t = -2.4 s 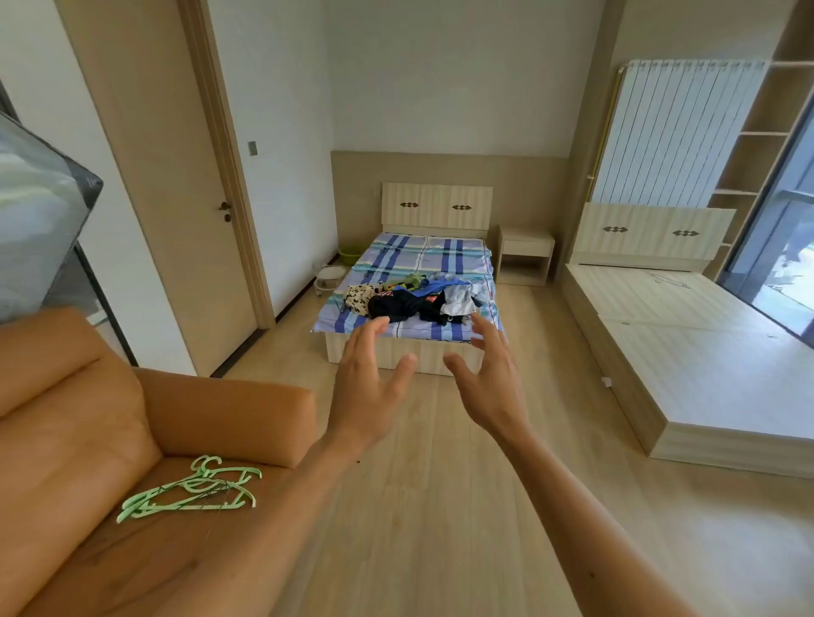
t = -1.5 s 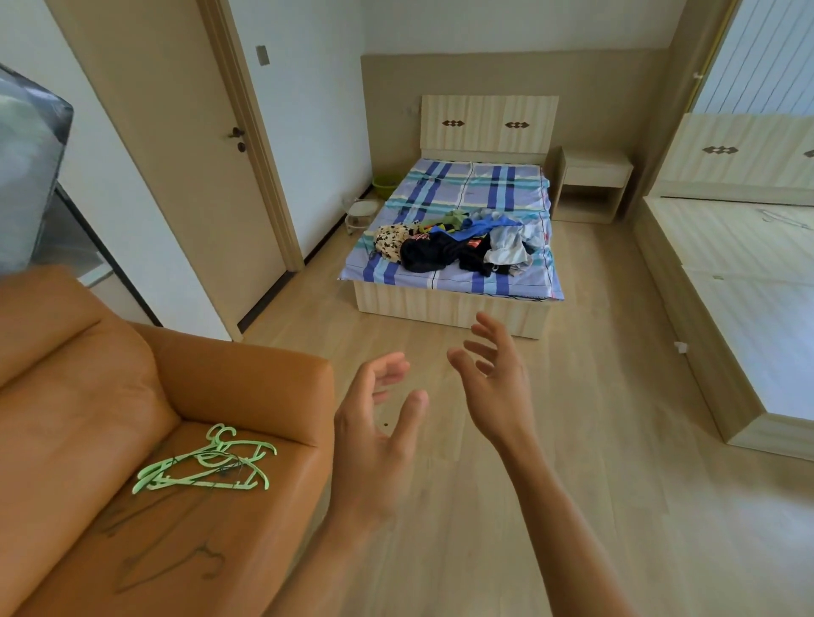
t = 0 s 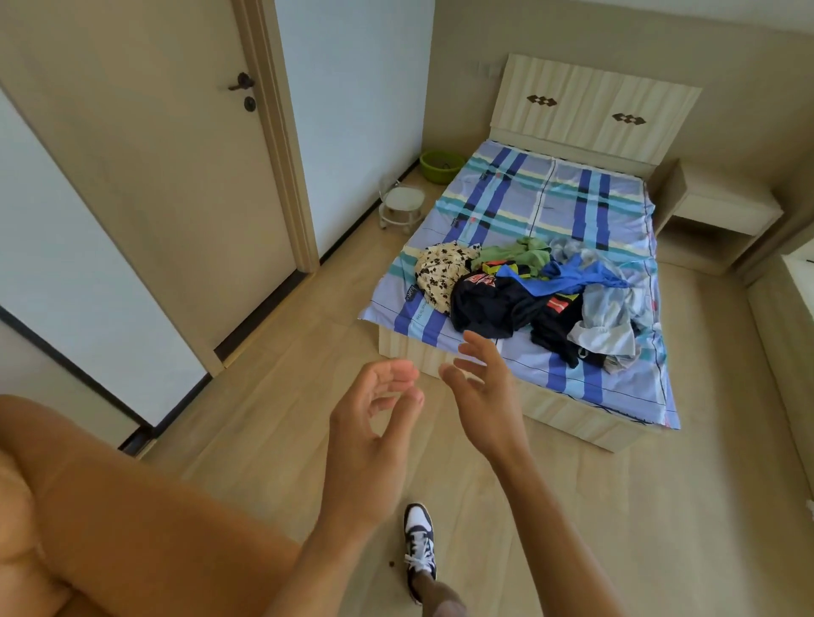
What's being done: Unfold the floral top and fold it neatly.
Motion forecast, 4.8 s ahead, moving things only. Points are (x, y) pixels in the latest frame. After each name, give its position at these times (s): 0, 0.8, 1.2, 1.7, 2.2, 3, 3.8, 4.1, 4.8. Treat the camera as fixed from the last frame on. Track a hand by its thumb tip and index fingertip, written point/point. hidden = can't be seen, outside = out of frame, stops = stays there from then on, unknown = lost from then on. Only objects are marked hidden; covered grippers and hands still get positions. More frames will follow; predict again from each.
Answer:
left hand: (420, 388)/(423, 371) (350, 144)/(352, 144) (328, 89)/(332, 90) (356, 67)/(359, 70) (391, 52)/(395, 58) (452, 44)/(454, 51) (498, 41)/(501, 46) (511, 61)/(514, 66) (501, 110)/(501, 115)
right hand: (443, 361)/(462, 331) (371, 169)/(380, 158) (355, 128)/(367, 123) (374, 102)/(386, 101) (406, 90)/(419, 91) (459, 76)/(469, 78) (504, 73)/(515, 78) (517, 89)/(526, 94) (498, 133)/(504, 141)

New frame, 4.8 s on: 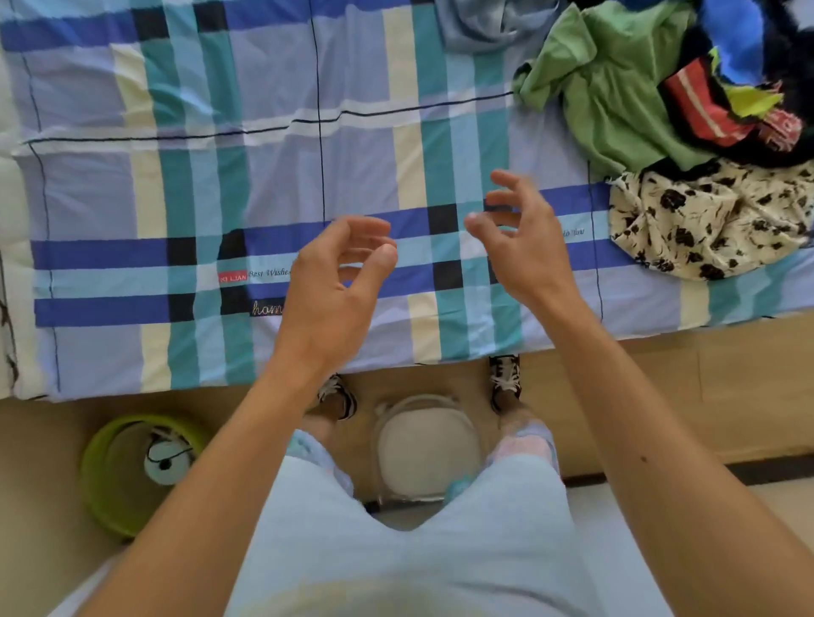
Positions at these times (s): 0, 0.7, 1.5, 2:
left hand: (391, 241)/(393, 232) (417, 229)/(420, 219) (455, 338)/(457, 322) (458, 367)/(466, 350)
right hand: (467, 215)/(489, 174) (451, 202)/(467, 174) (457, 285)/(472, 255) (452, 293)/(467, 261)

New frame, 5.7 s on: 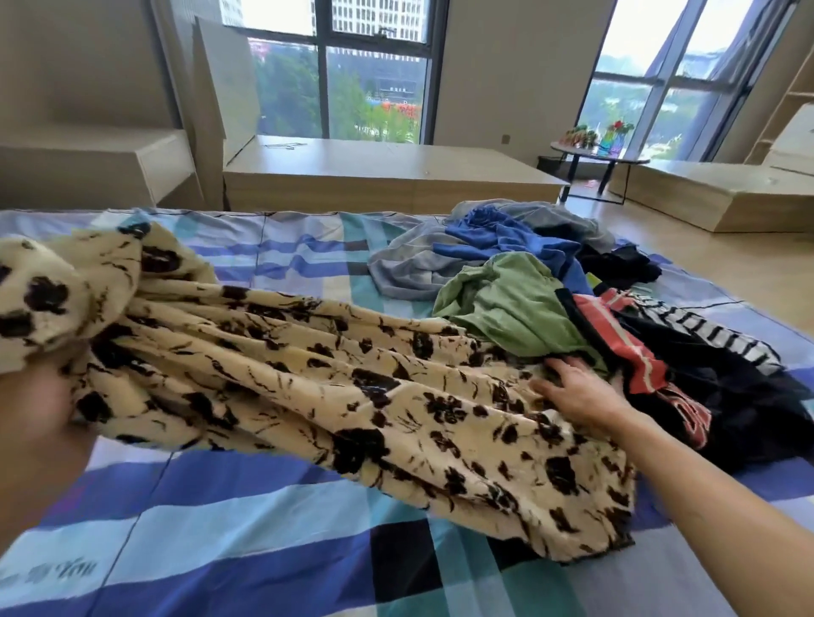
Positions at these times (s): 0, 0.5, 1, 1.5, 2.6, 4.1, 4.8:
cream top with black floral print: (343, 388) (242, 464) (318, 485) (275, 456) (202, 500) (207, 506) (212, 525)
right hand: (530, 376)/(545, 358) (468, 428)/(451, 375) (449, 455)/(407, 430) (372, 406)/(344, 370) (332, 447)/(314, 383) (356, 333)/(344, 315) (302, 458)/(310, 437)

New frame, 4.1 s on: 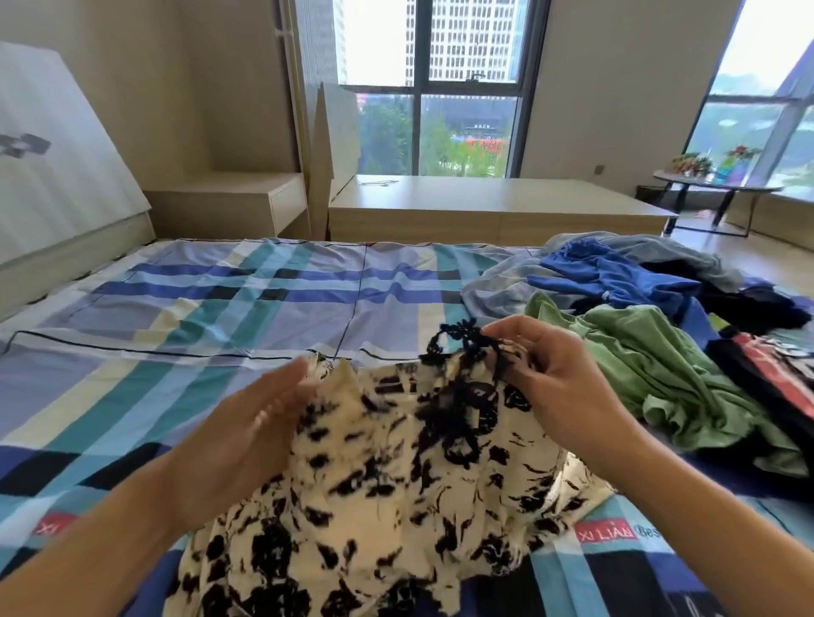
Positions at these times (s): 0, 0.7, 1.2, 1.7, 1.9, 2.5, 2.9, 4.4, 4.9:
cream top with black floral print: (388, 490) (385, 505) (384, 497) (392, 482) (389, 487) (408, 522) (412, 517) (400, 524) (400, 521)
left hand: (318, 398)/(364, 399) (394, 397)/(388, 384) (391, 408)/(390, 374) (304, 337)/(313, 334) (302, 335)/(313, 326) (428, 545)/(411, 500) (392, 560)/(415, 436) (354, 427)/(355, 413) (368, 366)/(317, 383)
right hand: (481, 357)/(472, 340) (433, 468)/(436, 450) (448, 432)/(433, 409) (549, 363)/(577, 338) (529, 439)/(505, 367) (454, 476)/(473, 466) (570, 407)/(597, 385) (617, 399)/(608, 370) (628, 379)/(623, 346)

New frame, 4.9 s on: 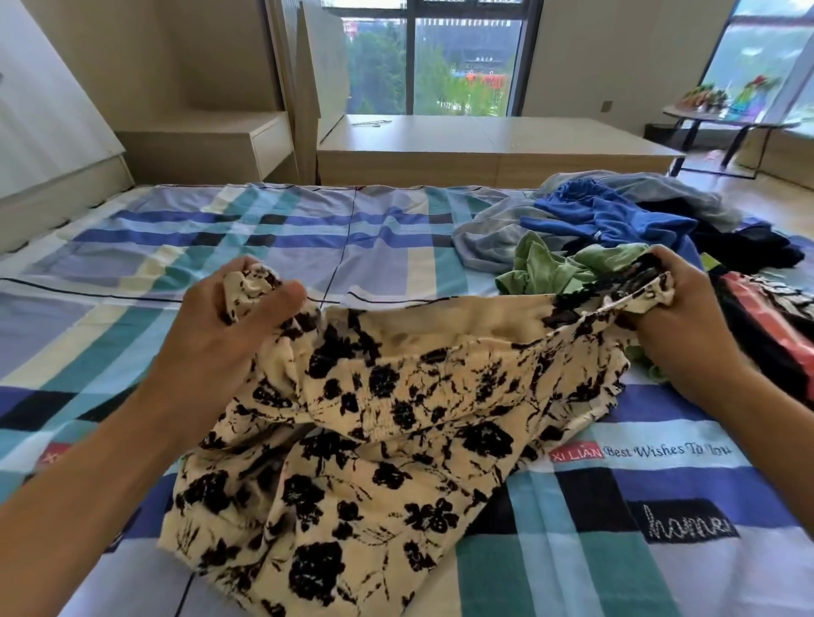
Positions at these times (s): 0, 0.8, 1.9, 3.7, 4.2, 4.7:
cream top with black floral print: (375, 439) (413, 412) (390, 283) (385, 129) (375, 128) (357, 162)
left hand: (331, 286)/(288, 309) (429, 454)/(440, 444) outside outside unknown
right hand: (606, 309)/(603, 276) (608, 258)/(565, 261) (432, 322)/(450, 252) outside outside outside

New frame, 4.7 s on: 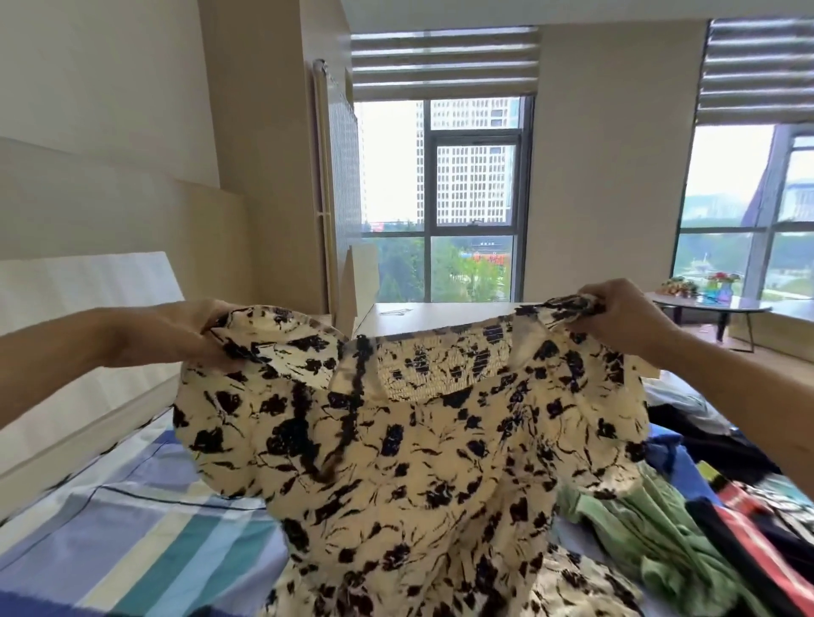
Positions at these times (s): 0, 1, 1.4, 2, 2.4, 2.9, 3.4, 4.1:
cream top with black floral print: (413, 477) (426, 509) (420, 301) (428, 250) (423, 355) (426, 416) (400, 399) (394, 445)
left hand: (246, 372)/(259, 345) (311, 421)/(315, 418) (300, 150)/(302, 159) (297, 56)/(299, 76) (285, 207)/(313, 243) (329, 300)/(317, 317) (425, 271)/(427, 254) (414, 342)/(412, 313)
right hand: (562, 328)/(569, 326) (529, 376)/(523, 384) (514, 181)/(516, 180) (514, 83)/(523, 99) (555, 191)/(528, 209) (498, 296)/(511, 302) (411, 169)/(391, 226) (408, 315)/(405, 307)

